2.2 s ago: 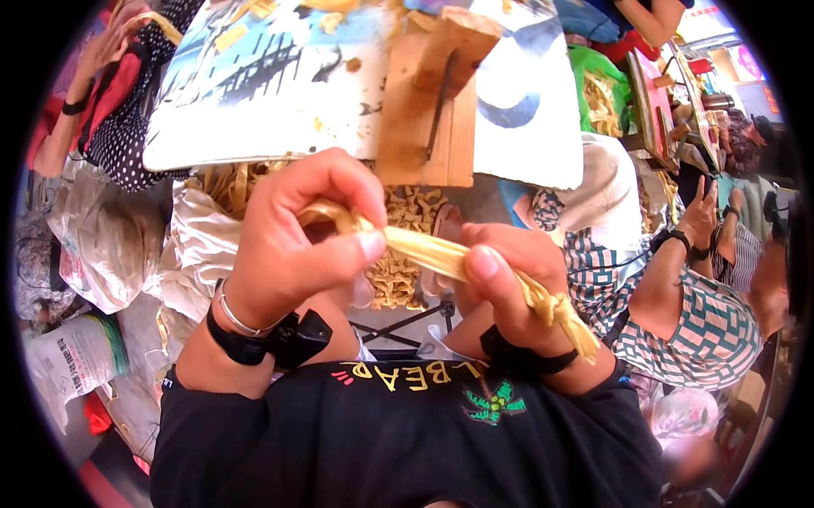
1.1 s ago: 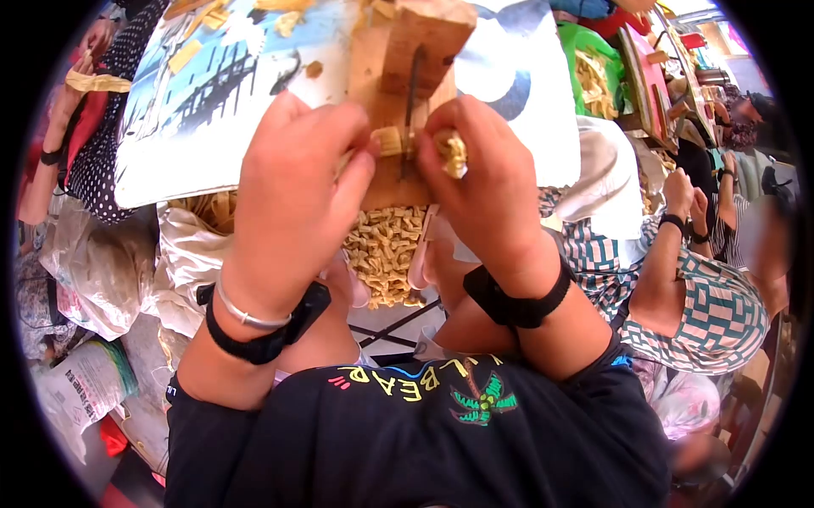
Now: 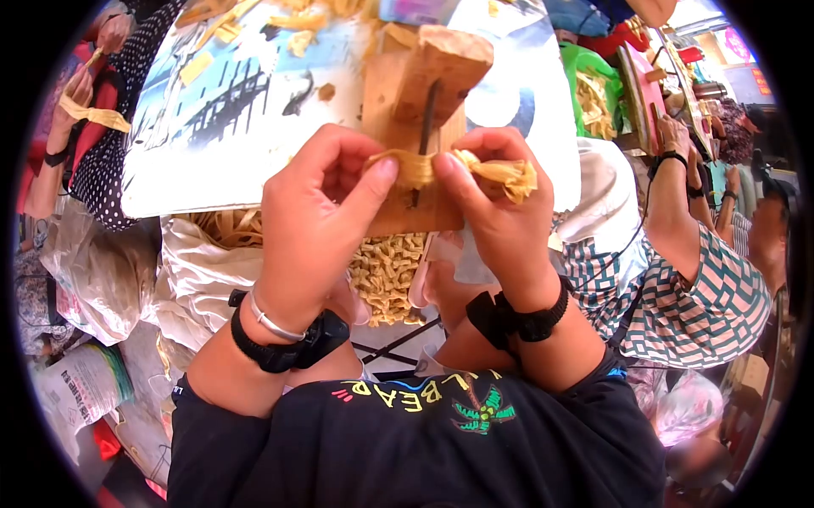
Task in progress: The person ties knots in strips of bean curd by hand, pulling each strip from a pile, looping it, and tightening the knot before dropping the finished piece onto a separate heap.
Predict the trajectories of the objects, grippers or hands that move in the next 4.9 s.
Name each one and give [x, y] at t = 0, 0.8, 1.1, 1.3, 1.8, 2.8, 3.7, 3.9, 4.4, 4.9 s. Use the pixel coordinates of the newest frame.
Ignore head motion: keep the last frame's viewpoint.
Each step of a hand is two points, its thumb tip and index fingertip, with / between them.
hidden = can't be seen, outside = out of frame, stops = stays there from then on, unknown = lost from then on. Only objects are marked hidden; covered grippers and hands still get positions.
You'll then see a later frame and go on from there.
knotted yellow bean curd strip: [420, 168] [451, 300] hidden hidden hidden hidden hidden hidden hidden hidden
long yellow bean curd strip: hidden hidden hidden hidden [122, 264] [512, 490] outside hidden hidden [452, 346]
left hand: [389, 160]/[379, 163] [215, 152]/[228, 155] [267, 264]/[265, 263] [261, 223]/[256, 225] [98, 292]/[124, 255] [412, 506]/[428, 501] [64, 229]/[101, 243] unknown
right hand: [442, 159]/[461, 151] [482, 302]/[499, 252] [440, 338]/[438, 299] [418, 323]/[417, 290] [403, 356]/[397, 320] outside/[641, 493] [748, 413]/[754, 405] unknown

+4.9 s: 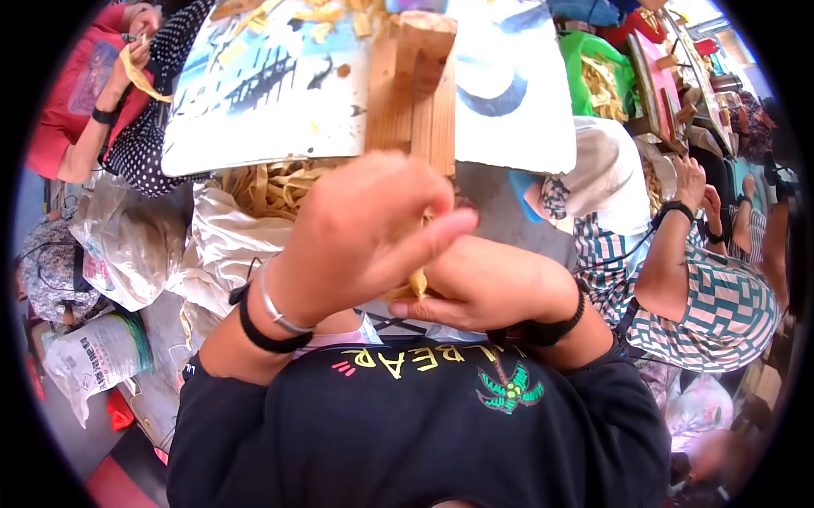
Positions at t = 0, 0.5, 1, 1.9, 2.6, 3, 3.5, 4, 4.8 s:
long yellow bean curd strip: [420, 273] [439, 293] [502, 253] [462, 227] [441, 239] [375, 258] [434, 216] [404, 233] [410, 116]
left hand: [455, 227]/[435, 202] [434, 268]/[424, 263] [419, 270]/[417, 249] [403, 237]/[398, 249] [417, 251]/[419, 231] [349, 192]/[337, 146] [407, 226]/[432, 190] [364, 170]/[369, 178] [379, 116]/[369, 112]
right hand: [400, 313]/[416, 288] [430, 341]/[455, 369] [466, 268]/[459, 249] [494, 202]/[486, 169] [445, 221]/[454, 246] [431, 248]/[461, 301] [435, 217]/[437, 254] [457, 217]/[481, 292] [437, 110]/[450, 109]

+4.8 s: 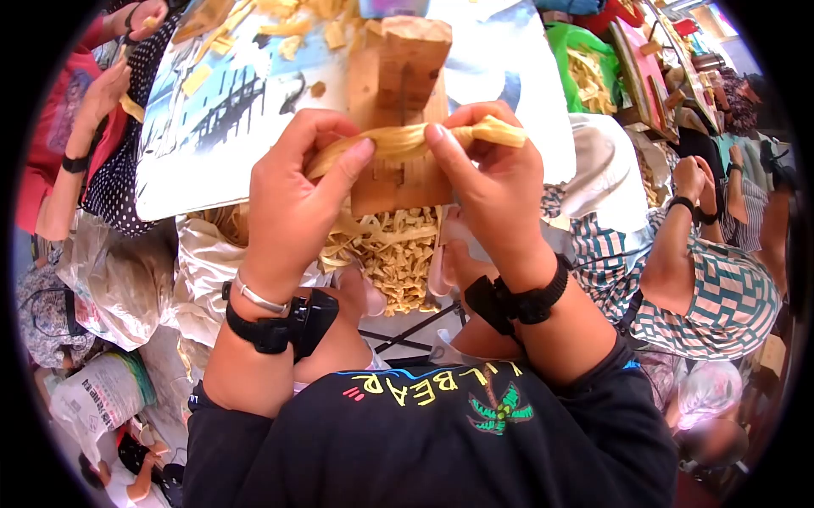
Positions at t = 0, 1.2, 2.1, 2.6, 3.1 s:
long yellow bean curd strip: [401, 141] [451, 288] [513, 292] [496, 272] [506, 230]
left hand: [365, 145]/[352, 140] [394, 231]/[396, 206] [442, 308]/[447, 274] [424, 295]/[415, 254] [434, 287]/[416, 291]
right hand: [431, 132]/[446, 129] [661, 198]/[644, 206] [466, 317]/[460, 286] [450, 257]/[454, 234] [556, 157]/[507, 183]

